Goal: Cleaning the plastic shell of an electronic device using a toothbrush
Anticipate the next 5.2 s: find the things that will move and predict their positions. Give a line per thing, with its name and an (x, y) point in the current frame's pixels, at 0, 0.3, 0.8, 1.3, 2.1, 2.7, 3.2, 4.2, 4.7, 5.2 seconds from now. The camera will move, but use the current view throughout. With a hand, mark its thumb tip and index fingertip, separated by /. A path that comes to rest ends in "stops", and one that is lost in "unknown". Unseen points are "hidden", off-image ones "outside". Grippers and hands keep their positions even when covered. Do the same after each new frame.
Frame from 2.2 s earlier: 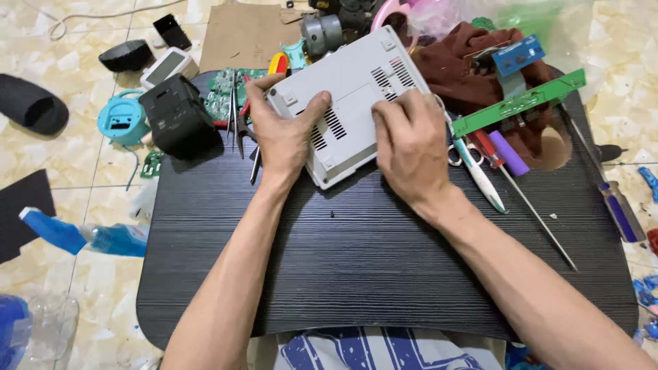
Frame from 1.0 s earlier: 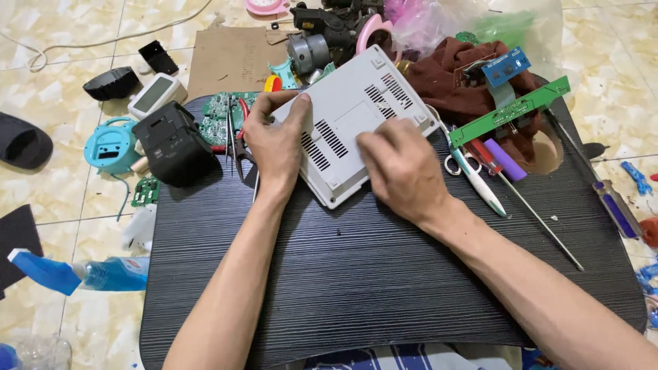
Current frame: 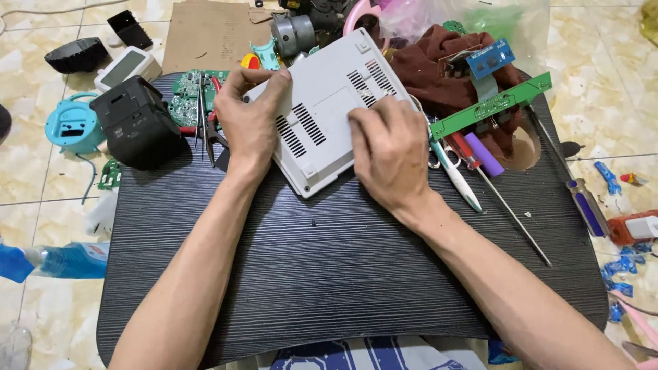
right hand: (352, 120)/(358, 116) (358, 116)/(362, 113) (348, 122)/(351, 126) (339, 125)/(342, 124) (324, 139)/(317, 134) (332, 139)/(326, 136) (330, 145)/(324, 139) (322, 154)/(324, 139) (323, 137)/(328, 129) (331, 125)/(327, 122)

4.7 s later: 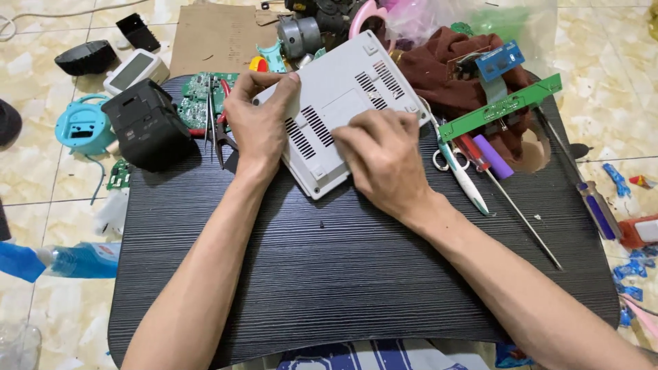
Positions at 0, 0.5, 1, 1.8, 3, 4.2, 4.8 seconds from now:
light grey vented plastic device shell: (340, 114) (341, 117) (340, 114) (351, 132) stops
small dark piece of sandpaper: hidden hidden (359, 102) (379, 120) hidden hidden hidden
left hand: (292, 75)/(285, 85) (297, 77)/(284, 78) (292, 76)/(282, 67) (265, 76)/(300, 66) (311, 90)/(291, 76) (312, 87)/(295, 75) (313, 87)/(297, 77)
right hand: (331, 142)/(337, 133) (340, 129)/(336, 126) (352, 137)/(359, 103) (377, 128)/(374, 117) (348, 124)/(344, 119) (342, 131)/(334, 127) (365, 104)/(356, 102)

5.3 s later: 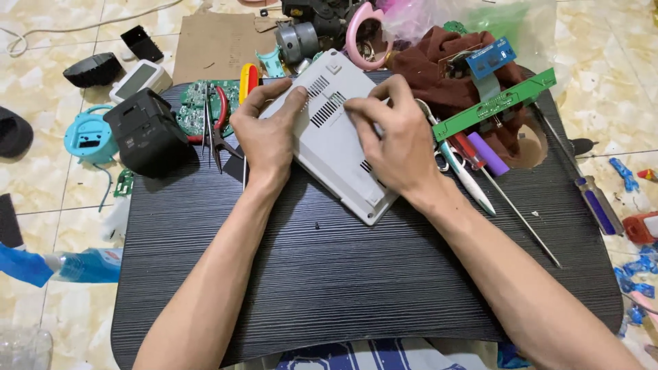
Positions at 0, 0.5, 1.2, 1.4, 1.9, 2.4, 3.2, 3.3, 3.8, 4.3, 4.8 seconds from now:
right hand: (355, 112)/(348, 108) (353, 121)/(347, 113) (355, 123)/(348, 115) (357, 115)/(350, 107) (358, 111)/(353, 106) (359, 112)/(351, 109) (355, 114)/(348, 112) (348, 121)/(341, 120) (357, 108)/(354, 105) (358, 112)/(351, 108) (352, 115)/(347, 113)

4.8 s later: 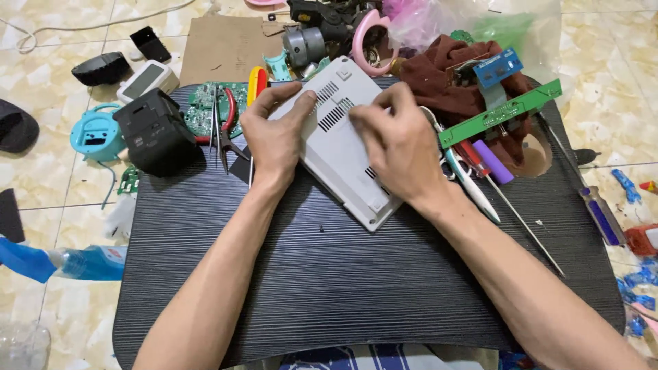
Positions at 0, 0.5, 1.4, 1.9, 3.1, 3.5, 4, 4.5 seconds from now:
left hand: (313, 94)/(298, 84) (313, 94)/(298, 83) (294, 94)/(279, 91) (296, 94)/(283, 93) (301, 93)/(288, 90) (300, 92)/(286, 90) (301, 94)/(287, 92) (299, 91)/(289, 94)
right hand: (360, 120)/(354, 117) (360, 123)/(350, 121) (325, 155)/(318, 150) (324, 162)/(309, 157) (332, 176)/(323, 172) (336, 178)/(327, 177) (330, 187)/(318, 185) (324, 187)/(319, 178)

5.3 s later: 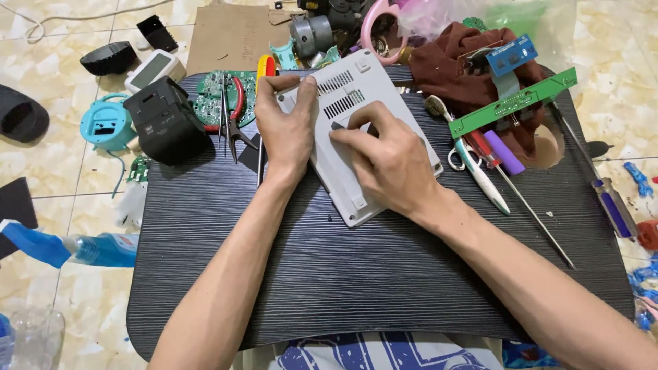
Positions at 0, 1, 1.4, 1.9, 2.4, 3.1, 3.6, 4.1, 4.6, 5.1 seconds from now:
light grey vented plastic device shell: (359, 137) (359, 137) (357, 139) (355, 142) (352, 139) (354, 135) (340, 120) (341, 133) (341, 111) (360, 111)
small dark piece of sandpaper: (340, 128) hidden hidden hidden hidden hidden (374, 119) (382, 111) (376, 111) hidden
left hand: (311, 81)/(296, 80) (310, 81)/(295, 79) (317, 79)/(301, 75) (319, 78)/(308, 75) (318, 78)/(302, 73) (309, 82)/(290, 81) (288, 88)/(259, 93) (318, 135)/(299, 112) (318, 106)/(295, 95) (326, 93)/(308, 93)
right hand: (347, 140)/(333, 137) (346, 123)/(344, 119) (346, 125)/(346, 122) (334, 152)/(330, 142) (341, 158)/(333, 156) (340, 132)/(340, 128) (380, 118)/(377, 113) (390, 108)/(385, 104) (384, 112)/(380, 106) (364, 108)/(360, 104)

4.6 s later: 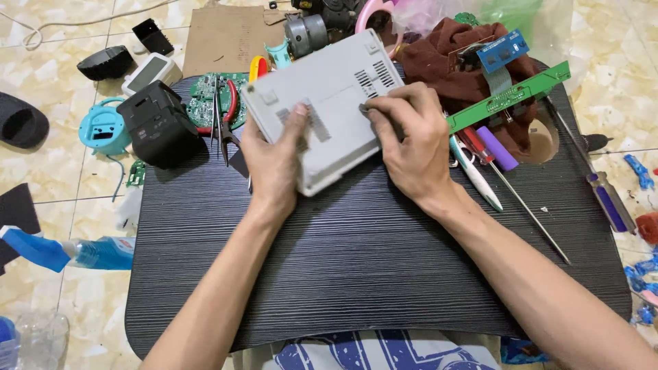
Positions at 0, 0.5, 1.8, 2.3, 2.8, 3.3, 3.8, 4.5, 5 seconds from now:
light grey vented plastic device shell: (331, 111) (350, 110) (343, 109) stops
small dark piece of sandpaper: (366, 110) hidden hidden hidden (368, 114) (374, 105) (376, 101) (378, 96) hidden
left hand: (308, 106)/(285, 95) (316, 93)/(298, 93) (308, 97)/(294, 96) (309, 95)/(295, 95) (310, 95)/(294, 93) (301, 97)/(293, 94) (301, 97)/(293, 92) stops
right hand: (374, 110)/(370, 104) (355, 107)/(350, 103) (350, 105)/(344, 103) (342, 113)/(337, 111) (349, 106)/(350, 99) (361, 92)/(361, 84) (343, 104)/(347, 96) (370, 83)/(362, 80) (343, 105)/(336, 101)

